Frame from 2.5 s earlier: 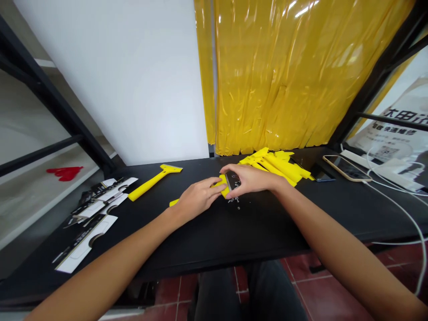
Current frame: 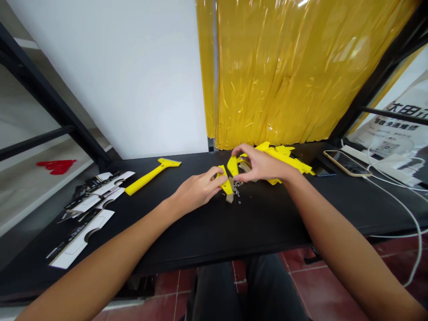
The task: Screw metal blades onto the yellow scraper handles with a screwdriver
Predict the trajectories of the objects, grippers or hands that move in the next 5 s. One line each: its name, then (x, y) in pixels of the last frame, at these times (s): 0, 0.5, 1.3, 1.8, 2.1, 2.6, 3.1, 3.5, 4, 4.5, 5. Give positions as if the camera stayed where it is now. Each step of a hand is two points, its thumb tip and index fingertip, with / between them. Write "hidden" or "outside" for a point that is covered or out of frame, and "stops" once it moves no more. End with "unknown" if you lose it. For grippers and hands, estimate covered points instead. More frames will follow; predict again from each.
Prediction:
yellow scraper handle: (211, 185) (210, 183) (206, 182) (202, 181) (201, 180) (201, 177) (206, 172) (261, 145) (294, 157) hidden hidden
yellow scraper handle: (150, 176) (150, 176) (150, 176) (150, 176) (150, 176) (150, 176) (150, 176) (151, 175) (162, 171) (203, 177) (218, 204)
yellow plastic clamp plate: (233, 166) (246, 167) (278, 143) hidden hidden hidden hidden hidden hidden hidden hidden
metal scraper blade: (230, 195) (230, 195) (230, 195) (226, 195) (222, 189) (246, 166) hidden hidden hidden hidden hidden
yellow plastic clamp plate: hidden hidden hidden hidden hidden hidden hidden hidden hidden (213, 153) (230, 175)
metal scraper blade: hidden hidden hidden hidden hidden hidden hidden hidden hidden (214, 148) (230, 169)
left hand: (220, 187)/(225, 182) (218, 188)/(226, 185) (216, 186)/(221, 183) (211, 184)/(216, 179) (210, 181)/(215, 177) (209, 176)/(213, 172) (209, 148)/(202, 148) (177, 151)/(168, 152) (175, 163)/(170, 164) (216, 158)/(214, 162) (237, 179)/(231, 195)
right hand: (237, 180)/(234, 157) (247, 179)/(244, 164) (273, 142)/(275, 145) (234, 197)/(227, 195) (229, 187)/(228, 190) (248, 165)/(251, 168) (216, 172)/(217, 172) (260, 150)/(263, 145) (287, 152)/(292, 153) unknown

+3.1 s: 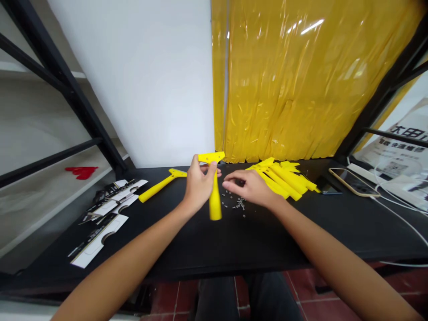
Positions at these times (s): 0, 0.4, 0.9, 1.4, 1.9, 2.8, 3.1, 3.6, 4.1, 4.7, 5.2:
yellow scraper handle: (214, 184) (266, 160) (299, 172) hidden hidden hidden hidden hidden hidden hidden hidden
yellow scraper handle: (161, 185) (163, 184) (173, 180) (211, 188) (225, 214) (224, 214) (221, 219) stops
small dark screwdriver: hidden hidden hidden hidden hidden hidden hidden (257, 188) (243, 173) stops
yellow plastic clamp plate: hidden hidden hidden (221, 165) (236, 187) (234, 186) (236, 190) (235, 189) (234, 187) (231, 185) hidden
metal scraper blade: hidden hidden hidden (222, 161) (236, 182) (235, 182) (236, 185) (236, 186) (234, 183) hidden hidden
left hand: (217, 162)/(211, 161) (187, 162)/(180, 162) (185, 173)/(180, 173) (224, 170)/(221, 174) (243, 191)/(237, 207) (241, 189)/(235, 204) (243, 193)/(235, 205) (245, 193)/(236, 204) (242, 190)/(232, 201) (238, 187)/(232, 195) (243, 190)/(233, 203)
right hand: (223, 184)/(224, 184) (265, 164)/(268, 159) (292, 167)/(297, 168) unknown

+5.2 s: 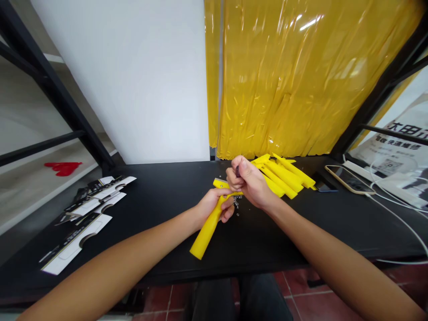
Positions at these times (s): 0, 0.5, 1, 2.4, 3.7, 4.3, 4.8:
small dark screwdriver: (238, 174) (236, 174) (236, 176) (240, 169) (246, 176) (249, 171) (246, 174)
yellow plastic clamp plate: hidden hidden hidden (223, 182) (228, 185) (239, 191) (238, 191)
metal scraper blade: hidden hidden hidden (222, 178) (228, 180) (239, 184) (238, 185)
left hand: (238, 190)/(226, 204) (235, 190)/(230, 198) (233, 188)/(225, 198) (229, 185)/(224, 200) (230, 190)/(228, 200) (227, 182)/(236, 193) (230, 186)/(234, 192)
right hand: (241, 162)/(237, 175) (239, 162)/(235, 175) (238, 164)/(234, 180) (247, 154)/(238, 168) (252, 150)/(250, 172) (274, 144)/(263, 167) (259, 156)/(254, 174)

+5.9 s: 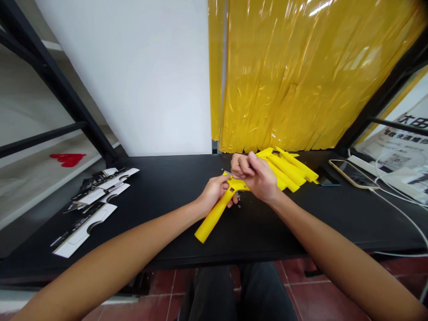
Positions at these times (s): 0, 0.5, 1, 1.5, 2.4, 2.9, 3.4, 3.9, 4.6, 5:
yellow scraper handle: (218, 208) (222, 213) (224, 214) (222, 212) stops
small dark screwdriver: (242, 170) (237, 168) (239, 169) (242, 166) (240, 162) (243, 161) (242, 163) (244, 161) (241, 162) (246, 160)
left hand: (232, 175)/(238, 183) (233, 180)/(243, 189) (237, 182)/(246, 193) (240, 184)/(246, 190) (237, 182)/(239, 187) stops
right hand: (252, 152)/(253, 176) (239, 160)/(240, 163) (240, 156)/(235, 166) (247, 145)/(243, 162) (246, 147)/(237, 160) (247, 147)/(239, 159) (247, 148)/(239, 164) (251, 144)/(239, 160) (249, 146)/(238, 161) (256, 142)/(243, 158)

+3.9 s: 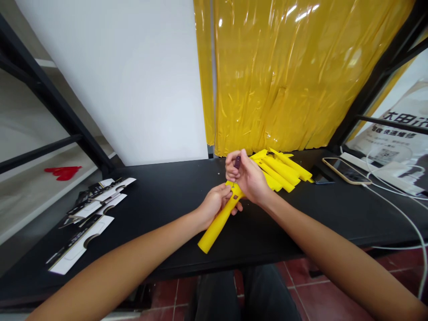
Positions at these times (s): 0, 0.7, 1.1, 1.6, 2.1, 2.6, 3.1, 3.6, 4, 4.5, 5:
yellow scraper handle: (221, 216) (222, 216) (221, 215) (212, 203) (204, 193) (205, 194) (205, 195) (204, 193) (204, 192) (202, 192) (201, 189)
small dark screwdriver: (237, 166) (234, 167) (239, 165) (269, 146) hidden hidden hidden hidden hidden hidden hidden
yellow plastic clamp plate: hidden hidden hidden (232, 178) (232, 185) (231, 189) (229, 187) (231, 183) (230, 183) (232, 185) (241, 175)
metal scraper blade: hidden hidden hidden (232, 171) (235, 182) hidden hidden hidden hidden hidden hidden
left hand: (235, 186)/(236, 190) (235, 188)/(235, 190) (235, 186)/(238, 191) (230, 176)/(228, 177) (231, 196)/(235, 195) (225, 194)/(234, 185) (227, 195)/(229, 184) (225, 190)/(227, 188) (224, 189)/(224, 189) (223, 187)/(225, 190) (219, 182)/(225, 181)
right hand: (242, 150)/(232, 165) (240, 152)/(231, 166) (247, 147)/(237, 163) (282, 127)/(267, 150) (238, 195)/(228, 174) (235, 200)/(226, 176) (234, 195)/(225, 174) (233, 193)/(227, 170) (233, 192)/(227, 174) (235, 197)/(226, 173) (243, 188)/(236, 166)

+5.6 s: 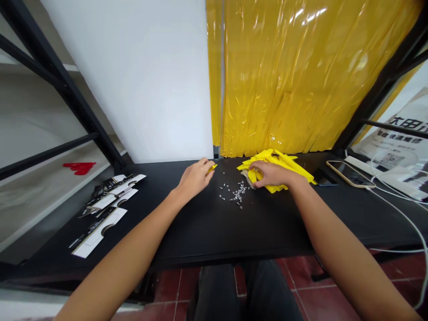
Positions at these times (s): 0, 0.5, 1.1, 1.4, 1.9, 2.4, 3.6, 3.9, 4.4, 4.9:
yellow scraper handle: (199, 177) (195, 182) (205, 189) (206, 187) (211, 181) (212, 179) (187, 184) (183, 185) (181, 180) (179, 181)
left hand: (213, 171)/(215, 169) (207, 166)/(206, 167) (224, 186)/(234, 183) (224, 184)/(232, 181) (223, 176)/(228, 172) (224, 175)/(228, 171) (199, 170)/(191, 161) (197, 176)/(190, 164) (193, 176)/(191, 166) (192, 176)/(186, 168)
right hand: (254, 185)/(248, 171) (255, 182)/(249, 172) (242, 177)/(239, 176) (240, 182)/(237, 177) (226, 178)/(229, 182) (227, 174)/(229, 182) (276, 149)/(277, 150) (299, 154)/(306, 156) (263, 165)/(269, 165) (273, 165)/(281, 162)

